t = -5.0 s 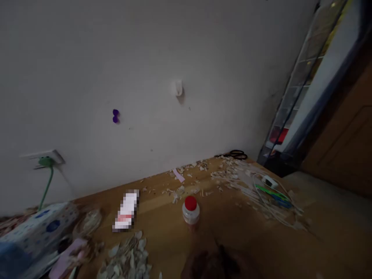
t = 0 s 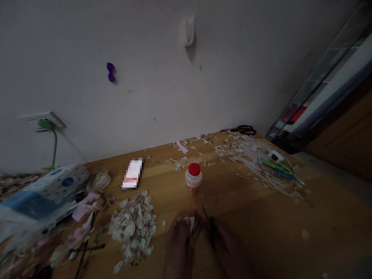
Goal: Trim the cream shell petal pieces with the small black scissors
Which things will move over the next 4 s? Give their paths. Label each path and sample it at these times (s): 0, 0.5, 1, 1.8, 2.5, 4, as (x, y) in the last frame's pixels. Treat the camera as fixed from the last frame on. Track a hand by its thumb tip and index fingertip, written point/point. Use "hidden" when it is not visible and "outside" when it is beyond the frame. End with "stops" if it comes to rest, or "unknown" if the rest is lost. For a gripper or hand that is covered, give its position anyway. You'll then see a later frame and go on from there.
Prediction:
small black scissors: (210, 228) (202, 245) (203, 249) (203, 248) stops
cream shell petal piece: (191, 222) (183, 222) (183, 221) (182, 220) (184, 222) (189, 223)
left hand: (189, 218)/(187, 222) (185, 219)/(180, 221) unknown
right hand: (211, 231)/(203, 223) (198, 257)/(197, 247) (200, 263)/(198, 254) (204, 259)/(201, 246) (202, 254)/(199, 253) (207, 256)/(202, 254)

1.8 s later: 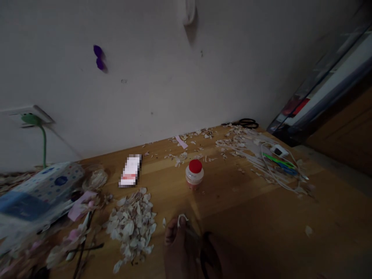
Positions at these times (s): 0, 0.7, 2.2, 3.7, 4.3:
cream shell petal piece: (183, 219) (185, 222) (190, 223) (188, 227) (188, 226)
left hand: (184, 218)/(177, 222) (189, 221)/(186, 219) (191, 222)/(193, 230) (191, 226)/(191, 236) (194, 230)/(192, 237)
right hand: (206, 258)/(202, 244) (204, 253)/(200, 251) (208, 255)/(204, 252) (211, 257)/(204, 245) (211, 255)/(204, 249)

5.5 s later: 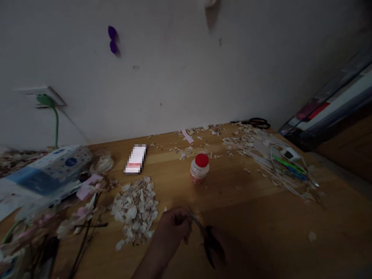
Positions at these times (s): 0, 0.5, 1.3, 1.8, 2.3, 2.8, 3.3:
small black scissors: (207, 236) (207, 236) (207, 238) (208, 240) (207, 240) (206, 242) (231, 228)
left hand: (194, 219)/(191, 225) (192, 218)/(191, 225) (191, 221)/(190, 231) (194, 220)/(191, 223) (191, 224)/(189, 229) (187, 226)/(187, 231) (188, 220)/(189, 220)
right hand: (210, 246)/(202, 239) (209, 246)/(202, 241) (207, 249)/(203, 246) (210, 249)/(203, 244) (212, 253)/(203, 247) (211, 254)/(204, 251) (225, 225)/(218, 231)

